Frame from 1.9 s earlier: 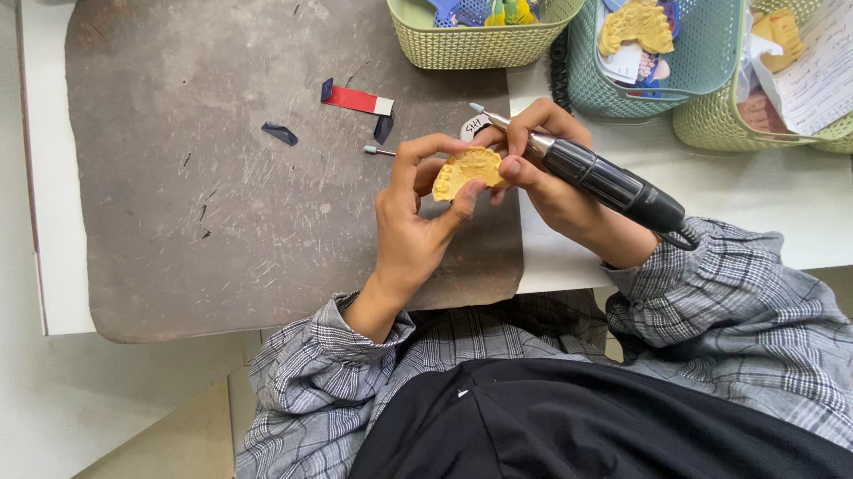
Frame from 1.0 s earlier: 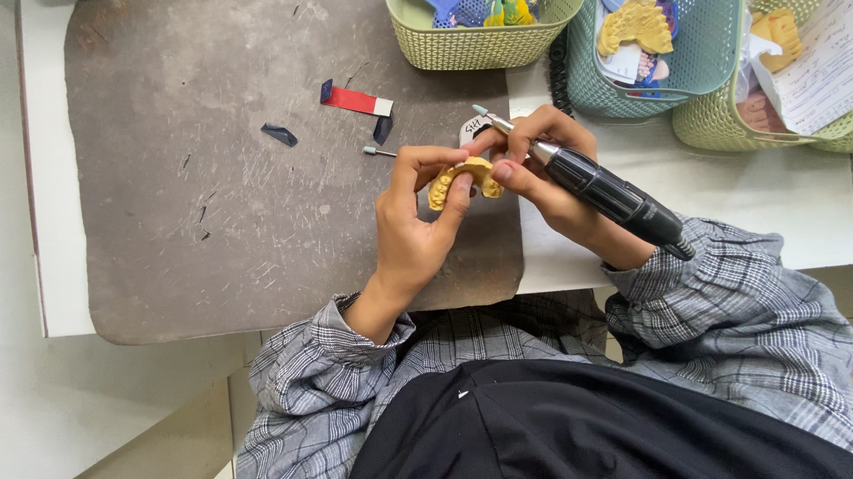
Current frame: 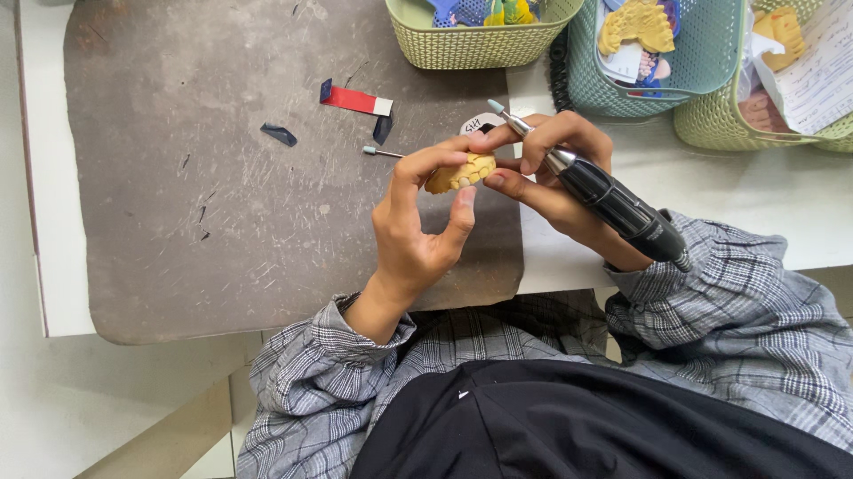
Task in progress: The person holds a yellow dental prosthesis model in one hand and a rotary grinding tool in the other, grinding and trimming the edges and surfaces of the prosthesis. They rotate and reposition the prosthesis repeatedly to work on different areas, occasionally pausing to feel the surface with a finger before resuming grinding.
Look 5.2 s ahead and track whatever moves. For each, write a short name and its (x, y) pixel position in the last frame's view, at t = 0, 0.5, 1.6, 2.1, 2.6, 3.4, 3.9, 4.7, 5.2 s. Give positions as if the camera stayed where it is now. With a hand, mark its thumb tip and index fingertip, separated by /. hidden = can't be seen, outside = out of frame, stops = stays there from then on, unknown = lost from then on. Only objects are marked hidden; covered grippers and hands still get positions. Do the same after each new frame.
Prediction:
yellow dental model: (461, 172) (460, 174) (479, 175) (460, 177) (457, 177) (459, 167) (464, 163) stops
black rotary grinding tool: (601, 194) (599, 198) (598, 177) (597, 191) (595, 193) (593, 182) (599, 176) (596, 180) (593, 189)
small white tooth crown: (456, 184) hidden (492, 184) hidden hidden hidden hidden hidden hidden
left hand: (468, 187)/(451, 155) (466, 190)/(454, 161) (503, 199)/(469, 139) (485, 189)/(439, 146) (478, 186)/(442, 157) (480, 184)/(448, 136) (487, 186)/(456, 133) (477, 184)/(457, 132) (476, 182)/(452, 134)
right hand: (496, 174)/(524, 156) (493, 178)/(519, 164) (496, 158)/(519, 136) (493, 177)/(520, 161) (487, 179)/(518, 168) (481, 169)/(509, 150) (488, 168)/(514, 143) (482, 172)/(510, 147) (485, 179)/(516, 158)

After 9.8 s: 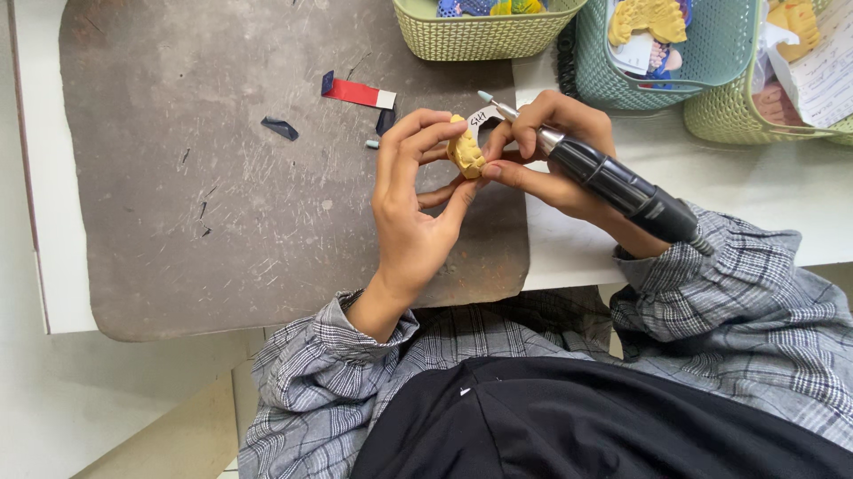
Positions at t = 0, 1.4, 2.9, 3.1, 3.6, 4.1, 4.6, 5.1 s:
yellow dental model: (465, 150) (462, 170) (460, 184) stops
black rotary grinding tool: (604, 177) (609, 175) (636, 201) (633, 204) (632, 207) (633, 203) (628, 210) (632, 198)
small white tooth crown: hidden (488, 160) (475, 171) stops
left hand: (478, 180)/(460, 125) (477, 188)/(453, 141) (470, 173)/(470, 167) stops
right hand: (491, 167)/(527, 151) (496, 162)/(536, 145) (512, 183)/(530, 165) (510, 186)/(527, 171) (503, 192)/(524, 177) (503, 185)/(521, 170) (502, 195)/(517, 180) (511, 187)/(528, 172)

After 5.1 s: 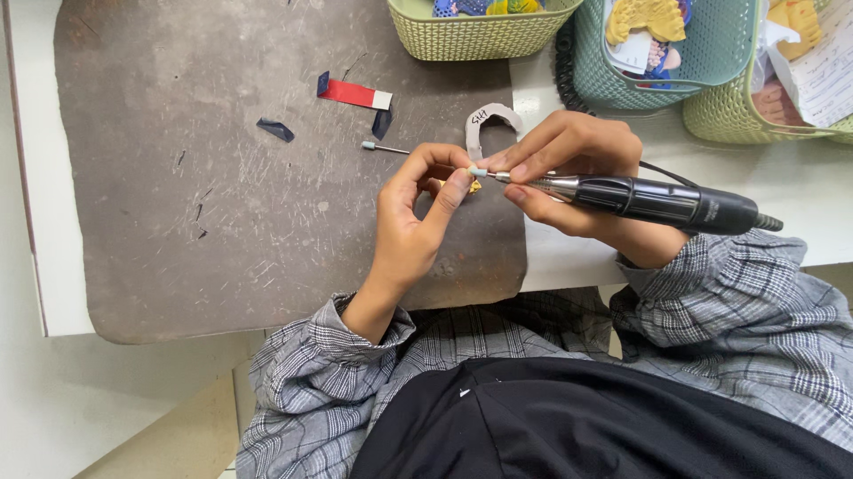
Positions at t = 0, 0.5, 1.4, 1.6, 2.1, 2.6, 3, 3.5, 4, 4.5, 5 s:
black rotary grinding tool: (632, 197) (632, 194) (639, 180) (631, 192) (630, 194) (640, 187) (633, 201) (632, 200) (627, 200) (622, 217) (611, 232)
right hand: (511, 186)/(528, 172) (508, 191)/(525, 177) (512, 178)/(526, 166) (509, 188)/(525, 174) (506, 192)/(520, 180) (522, 179)/(535, 167) (508, 190)/(526, 175) (507, 186)/(528, 171) (507, 187)/(525, 172) (497, 191)/(518, 179) (494, 201)/(506, 184)

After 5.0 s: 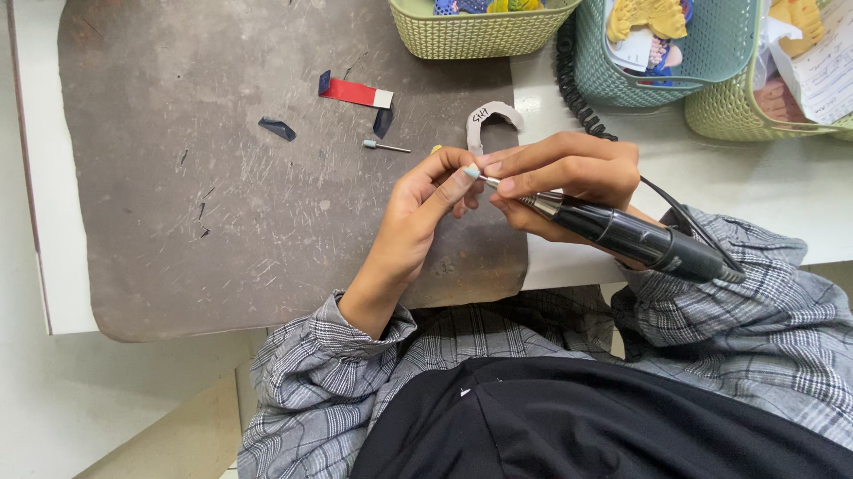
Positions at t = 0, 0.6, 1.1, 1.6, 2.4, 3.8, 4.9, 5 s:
black rotary grinding tool: (612, 230) (627, 217) (621, 221) (630, 206) (629, 217) (639, 219) (646, 198) (645, 202)
small white tooth crown: hidden (471, 166) (469, 166) (476, 169) (471, 172) (480, 194) stops
left hand: (465, 173)/(479, 174) (465, 173)/(463, 160) (465, 173)/(463, 163) (473, 181)/(463, 167) (467, 181)/(457, 170) (480, 196)/(479, 186) stops
right hand: (495, 200)/(507, 183) (509, 196)/(530, 172) (505, 199)/(529, 175) (518, 185)/(531, 164) (516, 202)/(529, 177) (518, 207)/(538, 188) (527, 198)/(540, 185) (525, 203)/(539, 191)

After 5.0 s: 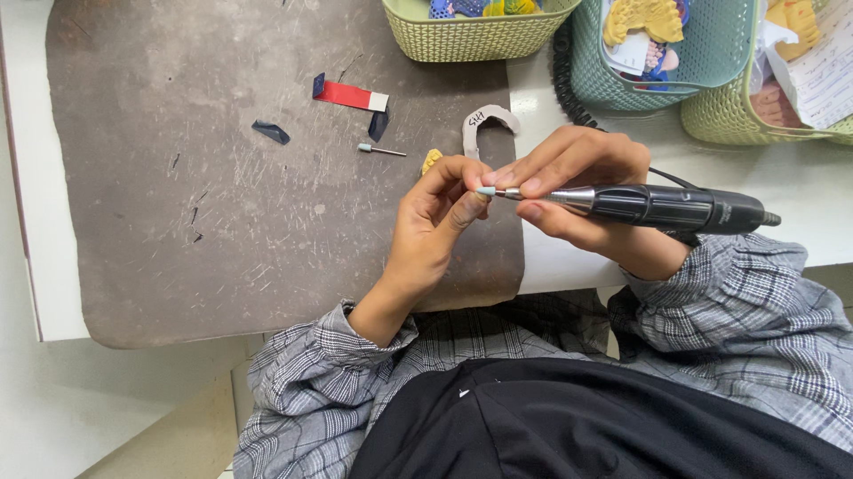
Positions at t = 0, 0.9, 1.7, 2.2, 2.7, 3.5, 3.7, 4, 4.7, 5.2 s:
black rotary grinding tool: (642, 205) (635, 210) (622, 229) (600, 252) (635, 233) (614, 243) (613, 243) (618, 243) (630, 237) (627, 235)
small white tooth crown: (481, 194) (477, 192) (472, 182) (468, 182) (474, 183) (476, 180) (478, 180) (476, 182) (471, 190) (471, 191)
left hand: (477, 199)/(479, 187) (473, 194)/(476, 185) (469, 183)/(479, 182) (463, 185)/(487, 176) (474, 185)/(474, 187) (473, 194)/(460, 181) (474, 195)/(464, 186) (470, 194)/(463, 183) (464, 200)/(450, 185) (468, 197)/(439, 188)
right hand: (522, 205)/(536, 193) (516, 211)/(530, 196) (515, 204)/(533, 180) (495, 218)/(514, 197) (524, 211)/(542, 183) (512, 211)/(538, 184) (512, 216)/(538, 190) (510, 216)/(534, 187) (515, 221)/(535, 199) (509, 215)/(527, 193)

